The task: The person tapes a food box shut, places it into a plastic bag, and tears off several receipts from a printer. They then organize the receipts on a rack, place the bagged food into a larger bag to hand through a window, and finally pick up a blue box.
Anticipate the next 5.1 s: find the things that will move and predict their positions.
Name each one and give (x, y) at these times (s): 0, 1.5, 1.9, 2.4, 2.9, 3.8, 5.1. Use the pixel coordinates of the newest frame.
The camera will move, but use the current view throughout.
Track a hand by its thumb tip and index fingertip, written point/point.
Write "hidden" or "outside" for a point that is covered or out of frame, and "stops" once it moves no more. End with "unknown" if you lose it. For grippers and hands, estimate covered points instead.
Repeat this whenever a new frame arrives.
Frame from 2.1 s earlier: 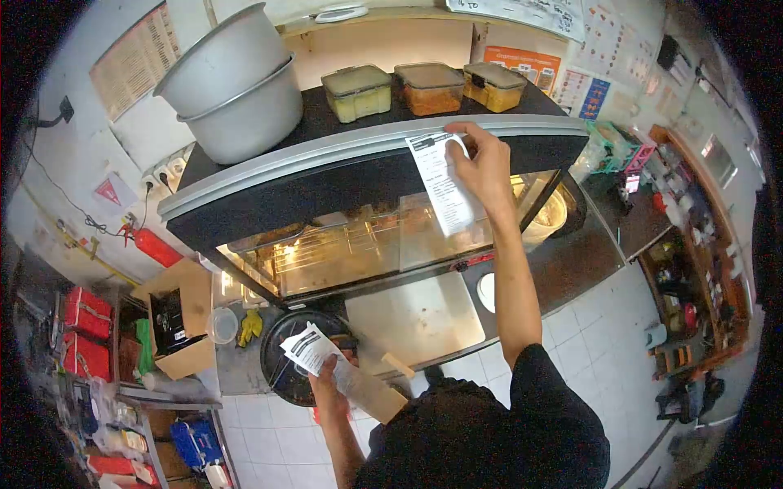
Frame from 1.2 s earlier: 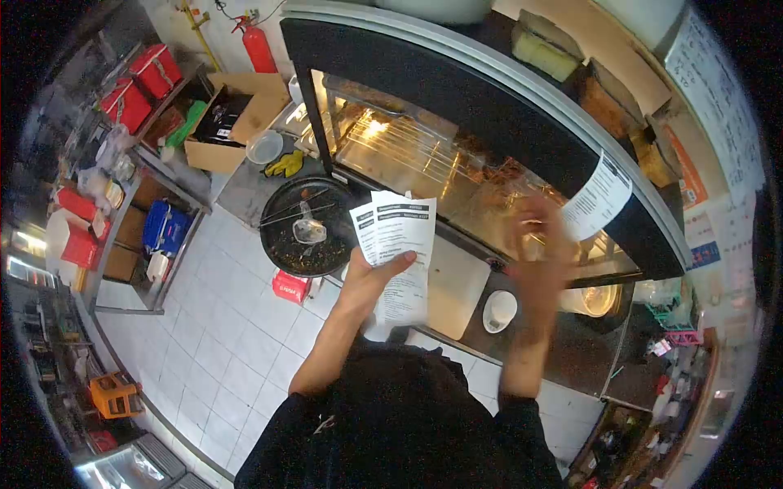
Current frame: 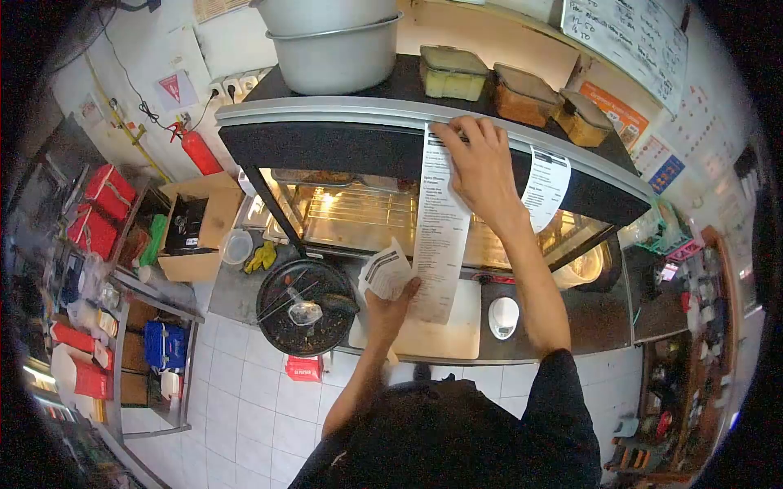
long white receipt: (442, 222) (446, 200) stops
white receipt with QR code: (388, 271) (369, 187) (368, 183) (364, 190) (362, 198) (361, 159) (374, 159)
left hand: (418, 281)/(407, 271) (366, 226)/(370, 216) (372, 238)/(362, 212) (372, 245)/(359, 222) (372, 239)/(360, 220) (363, 356)/(351, 344) (400, 393)/(399, 386)
right hand: (464, 159)/(443, 131) (393, 125)/(388, 115) (397, 137)/(385, 125) (381, 145)/(366, 121) (369, 141)/(368, 126) (387, 146)/(380, 125) (516, 306)/(530, 288)

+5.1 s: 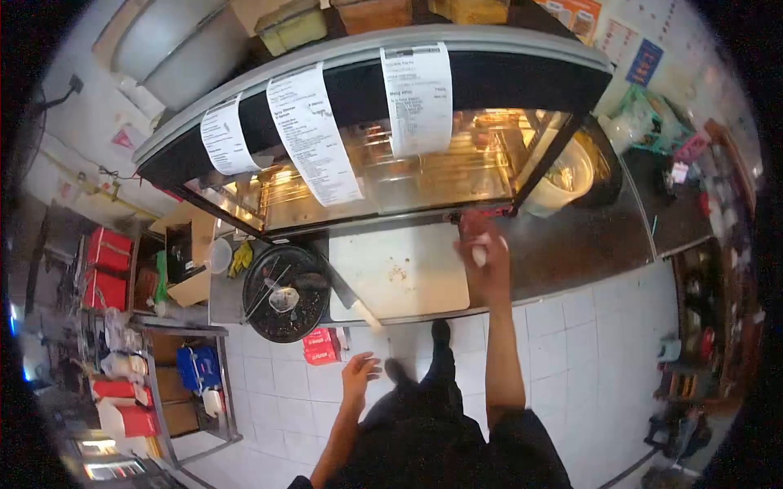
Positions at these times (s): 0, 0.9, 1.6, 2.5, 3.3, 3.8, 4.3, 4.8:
blue food box with white interior: hidden hidden hidden (106, 452) (123, 452) (126, 452) (126, 452) (114, 456)
left hand: (373, 363)/(373, 355) (365, 386)/(364, 380) (302, 435)/(305, 432) (181, 464)/(181, 464) (140, 453)/(138, 451) stops
right hand: (457, 243)/(470, 217) (445, 170)/(462, 138) (304, 410)/(304, 407) (127, 444)/(128, 445) (133, 447)/(131, 443) (136, 448)/(135, 444) (135, 448)/(135, 445) (118, 453)/(118, 452)

